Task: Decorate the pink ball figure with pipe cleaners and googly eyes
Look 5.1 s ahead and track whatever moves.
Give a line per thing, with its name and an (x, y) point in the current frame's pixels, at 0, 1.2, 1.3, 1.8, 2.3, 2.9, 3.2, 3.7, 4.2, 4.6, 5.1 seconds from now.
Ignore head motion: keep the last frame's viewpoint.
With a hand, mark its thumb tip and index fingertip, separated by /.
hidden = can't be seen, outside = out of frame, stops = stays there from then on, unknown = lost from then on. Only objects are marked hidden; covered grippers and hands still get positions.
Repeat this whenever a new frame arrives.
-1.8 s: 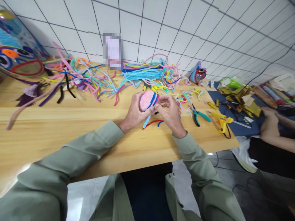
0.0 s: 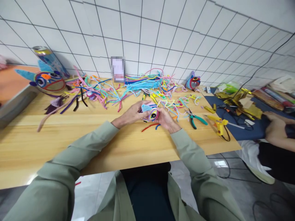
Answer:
left hand: (153, 113)/(152, 103) (149, 113)/(152, 105) (149, 114)/(153, 104) (147, 123)/(153, 105) (150, 119)/(153, 105) (151, 119)/(152, 107) (151, 117)/(149, 105) (152, 119)/(149, 102) stops
right hand: (155, 108)/(153, 109) (153, 109)/(153, 112) (153, 109)/(153, 111) (153, 110)/(153, 112) (151, 115)/(152, 111) (150, 115)/(149, 109) (161, 113)/(161, 107) (161, 118)/(160, 114) (155, 114)/(154, 116) (157, 117)/(157, 119) (158, 114)/(157, 115)

